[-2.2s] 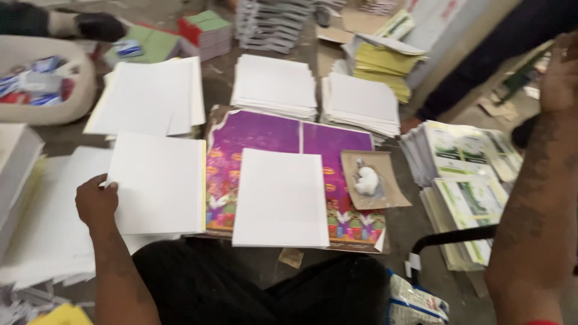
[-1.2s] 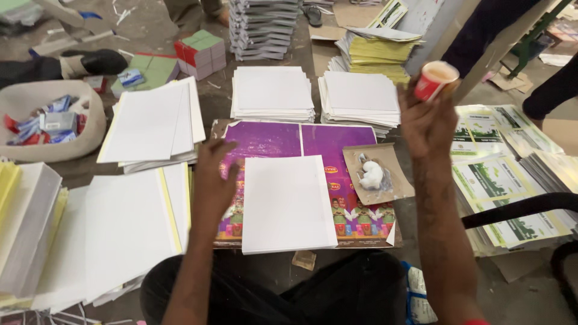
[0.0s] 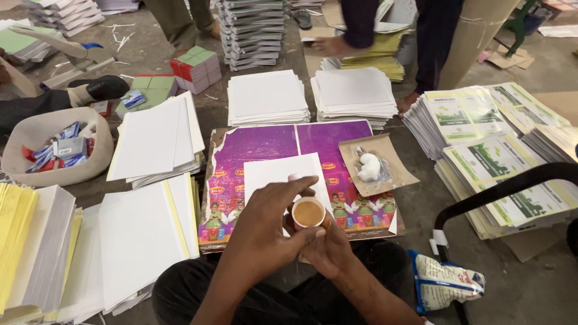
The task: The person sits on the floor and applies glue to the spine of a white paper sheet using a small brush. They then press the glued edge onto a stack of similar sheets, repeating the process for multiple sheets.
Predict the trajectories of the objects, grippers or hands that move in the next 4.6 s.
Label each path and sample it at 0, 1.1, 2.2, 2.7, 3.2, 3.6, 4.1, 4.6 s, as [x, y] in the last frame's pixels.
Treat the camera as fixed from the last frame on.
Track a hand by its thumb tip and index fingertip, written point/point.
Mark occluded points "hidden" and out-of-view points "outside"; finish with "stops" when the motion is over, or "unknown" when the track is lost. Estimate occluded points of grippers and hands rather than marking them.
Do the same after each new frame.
small red paper cup of tea: [308, 214] [315, 249] [463, 275] [516, 302] [513, 299] [515, 307] stops
left hand: [321, 235]/[316, 178] [342, 260]/[312, 215] [332, 300]/[328, 270] [324, 301]/[323, 279] [332, 294]/[331, 274] [334, 297]/[333, 276] [291, 275]/[286, 255] [254, 247]/[228, 218]
right hand: [329, 215]/[297, 198] [325, 254]/[388, 227] [458, 277]/[544, 286] [506, 298]/outside [500, 292]/outside [499, 302]/outside [399, 270]/[426, 249] [319, 244]/[337, 186]

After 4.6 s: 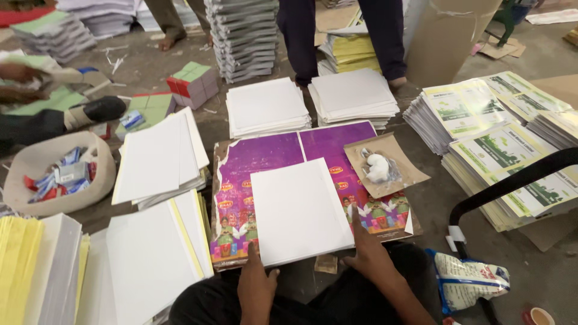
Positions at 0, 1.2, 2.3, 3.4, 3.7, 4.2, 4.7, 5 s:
left hand: [278, 271]/[249, 243] [274, 267]/[258, 251] [274, 264]/[259, 249] [313, 187]/[310, 182] [312, 188]/[310, 181] [310, 193]/[308, 179] [311, 194]/[309, 182] [310, 194]/[309, 185]
right hand: [342, 263]/[356, 204] [348, 256]/[355, 207] [333, 246]/[344, 205] [337, 241]/[345, 206] [342, 228]/[346, 195] [331, 175]/[320, 161] [351, 205]/[333, 196] [363, 260]/[343, 236]

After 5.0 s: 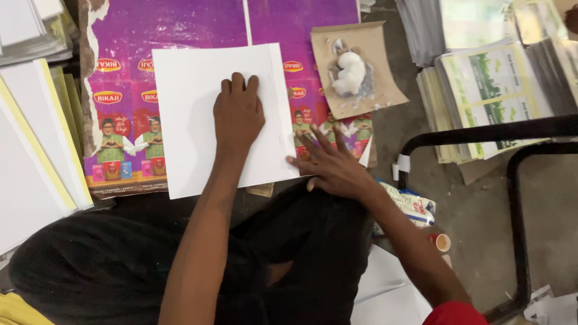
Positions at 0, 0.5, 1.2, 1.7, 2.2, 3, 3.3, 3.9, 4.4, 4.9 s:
left hand: [252, 96]/[252, 81] [283, 104]/[262, 85] [281, 107]/[271, 101] [276, 105]/[270, 107] [276, 106]/[261, 92] [272, 110]/[272, 103] [268, 109]/[269, 102] [247, 107]/[252, 84] [231, 98]/[228, 76] [193, 137]/[169, 132]
right hand: [305, 186]/[287, 158] [307, 202]/[291, 180] [293, 138]/[310, 101] [291, 130]/[311, 93] [280, 89]/[294, 46] [289, 146]/[290, 118] [287, 169]/[287, 141] [276, 52]/[264, 18] [299, 117]/[319, 81] [290, 147]/[306, 111]

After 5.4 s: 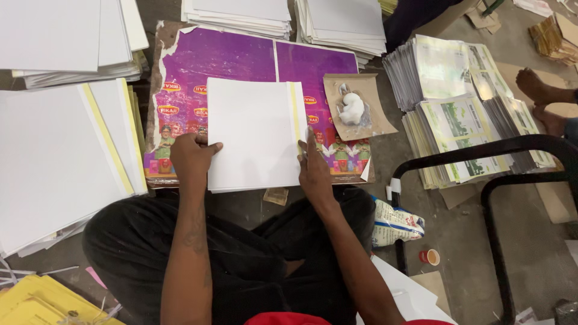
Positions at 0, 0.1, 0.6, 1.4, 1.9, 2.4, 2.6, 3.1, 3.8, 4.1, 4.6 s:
white paper sheet with yellow spine: [256, 134] [254, 132] [138, 128] [96, 154] stops
white paper sheet with yellow spine: hidden hidden [256, 139] [256, 139] [256, 139] [256, 139] [256, 139] [256, 139] [262, 138] [263, 134] [264, 128]
left hand: [220, 146]/[207, 146] [218, 145]/[207, 146] [74, 133]/[60, 124] [267, 130]/[275, 120] [279, 134]/[284, 119] [273, 138]/[279, 124] [275, 137]/[281, 123] [290, 131]/[282, 122] [301, 141]/[281, 129] [299, 140]/[291, 141] [298, 141]/[291, 141]
right hand: [301, 157]/[313, 127] [301, 156]/[312, 127] [301, 161]/[313, 131] [307, 165]/[321, 135] [323, 133]/[326, 105] [312, 101]/[292, 90] [331, 127]/[299, 116] [330, 189]/[308, 179] [340, 162]/[351, 133] [322, 150]/[332, 122] [301, 135]/[331, 100]

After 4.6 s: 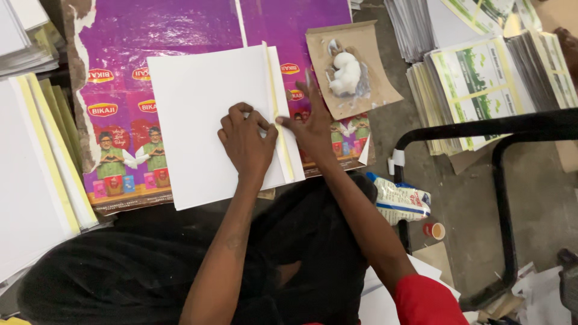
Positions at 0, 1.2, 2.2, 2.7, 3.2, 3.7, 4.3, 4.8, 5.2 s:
white paper sheet with yellow spine: [224, 126] [227, 138] [222, 138] [132, 158] [19, 182] stops
stack of white paper sheets: hidden hidden hidden [231, 125] [231, 125] [231, 124] [227, 128] [220, 131] [218, 131]
left hand: [274, 129]/[265, 131] [270, 129]/[263, 120] [189, 147]/[157, 141] unknown
right hand: [278, 122]/[312, 72] [289, 181]/[297, 146] [288, 166]/[306, 130] [323, 158]/[342, 130] [337, 151]/[362, 124] [303, 151]/[322, 129] [291, 158]/[314, 128] [280, 161]/[304, 124] [265, 170]/[275, 124]

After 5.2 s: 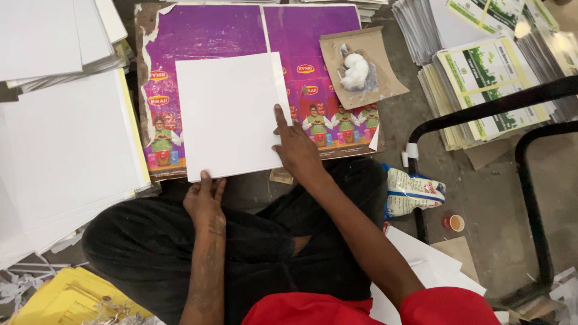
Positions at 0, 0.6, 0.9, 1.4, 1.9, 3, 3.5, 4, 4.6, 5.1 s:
left hand: [204, 171]/[209, 175] [234, 124]/[236, 107] [245, 104]/[250, 94] [252, 102]/[254, 84] [251, 106]/[253, 83] [249, 110]/[252, 86] [248, 107]/[253, 85] [252, 107]/[255, 89] [283, 111]/[250, 93] [272, 110]/[257, 105]
right hand: [274, 149]/[280, 105] [287, 145]/[284, 104] [290, 146]/[286, 103] [321, 122]/[320, 87] [377, 75]/[362, 56] [276, 64]/[269, 51] [295, 120]/[276, 111] [305, 185]/[288, 168] [303, 134]/[313, 106] [303, 129]/[321, 98]

